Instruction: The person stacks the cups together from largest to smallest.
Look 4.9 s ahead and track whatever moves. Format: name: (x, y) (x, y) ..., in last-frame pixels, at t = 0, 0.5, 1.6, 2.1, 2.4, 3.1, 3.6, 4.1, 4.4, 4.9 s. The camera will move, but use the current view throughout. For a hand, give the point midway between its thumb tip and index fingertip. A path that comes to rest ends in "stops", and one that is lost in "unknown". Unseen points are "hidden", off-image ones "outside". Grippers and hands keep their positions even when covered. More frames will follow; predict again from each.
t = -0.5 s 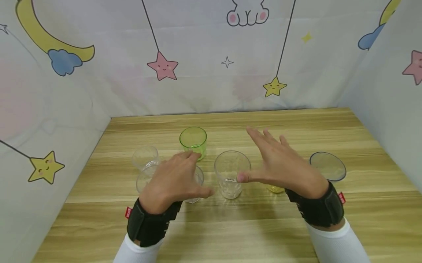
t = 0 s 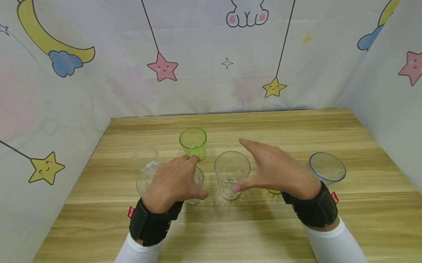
clear plastic cup: (192, 184) (192, 184) (194, 175) (194, 169) (195, 164) (196, 158) (201, 155) (208, 154) (215, 154) (229, 160)
left hand: (198, 178) (194, 177) (197, 165) (196, 159) (195, 151) (192, 142) (194, 140) (200, 140) (206, 142) (230, 153)
right hand: (232, 160) (227, 167) (227, 169) (227, 169) (227, 169) (227, 169) (227, 169) (227, 169) (227, 169) (231, 172)

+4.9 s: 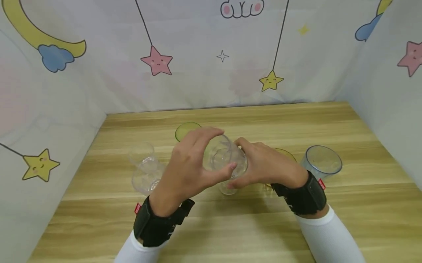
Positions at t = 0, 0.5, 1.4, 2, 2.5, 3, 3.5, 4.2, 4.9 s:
clear plastic cup: (223, 155) (226, 158) (229, 162) (228, 160) (228, 161) (224, 162) stops
left hand: (224, 149) (233, 151) (236, 155) (236, 155) (232, 156) (207, 155) (197, 155) (182, 153) (174, 155)
right hand: (226, 167) (224, 166) (222, 166) (224, 160) (221, 160) (223, 162) stops

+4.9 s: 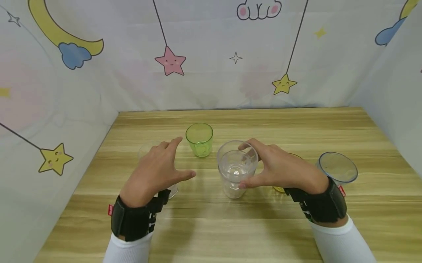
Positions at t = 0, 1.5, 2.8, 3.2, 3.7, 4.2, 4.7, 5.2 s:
clear plastic cup: (163, 180) (163, 179) (173, 174) (177, 171) (182, 166) (186, 163) (189, 161) (190, 158)
left hand: (185, 155) (172, 170) (179, 166) (184, 164) (188, 159) (192, 156) (195, 155) (196, 153)

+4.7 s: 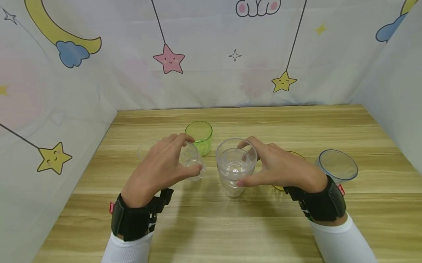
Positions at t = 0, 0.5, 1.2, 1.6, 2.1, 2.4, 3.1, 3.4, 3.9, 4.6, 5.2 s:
clear plastic cup: (187, 160) (189, 157) (191, 151) (192, 148) (192, 144) (192, 142) (197, 138) (202, 139) (209, 143) (223, 146) (233, 149)
left hand: (194, 154) (195, 152) (192, 141) (192, 136) (189, 132) (185, 129) (185, 126) (189, 128) (195, 132) (215, 138) (239, 144)

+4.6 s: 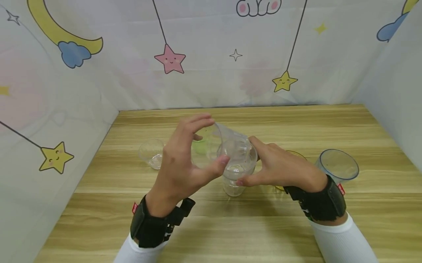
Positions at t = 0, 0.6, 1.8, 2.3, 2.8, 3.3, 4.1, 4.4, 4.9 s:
clear plastic cup: (224, 145) (233, 148) (238, 149) stops
left hand: (215, 138) (239, 143) (247, 146) (244, 144) (244, 142) (231, 132) (218, 127) (214, 125) (214, 124)
right hand: (234, 164) (235, 165) (232, 162) (231, 160) stops

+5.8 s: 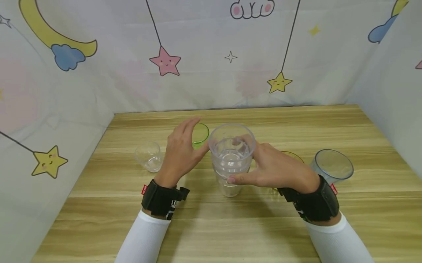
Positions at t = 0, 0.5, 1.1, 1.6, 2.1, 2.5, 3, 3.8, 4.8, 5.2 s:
green plastic cup: (197, 138) (197, 138) (197, 138) (199, 139) (198, 139) (196, 136) (194, 134) (190, 132) (182, 132) (181, 131)
left hand: (204, 129) (199, 131) (197, 133) (194, 133) (193, 134) (191, 133) (190, 130) (188, 128) (185, 124) (186, 124)

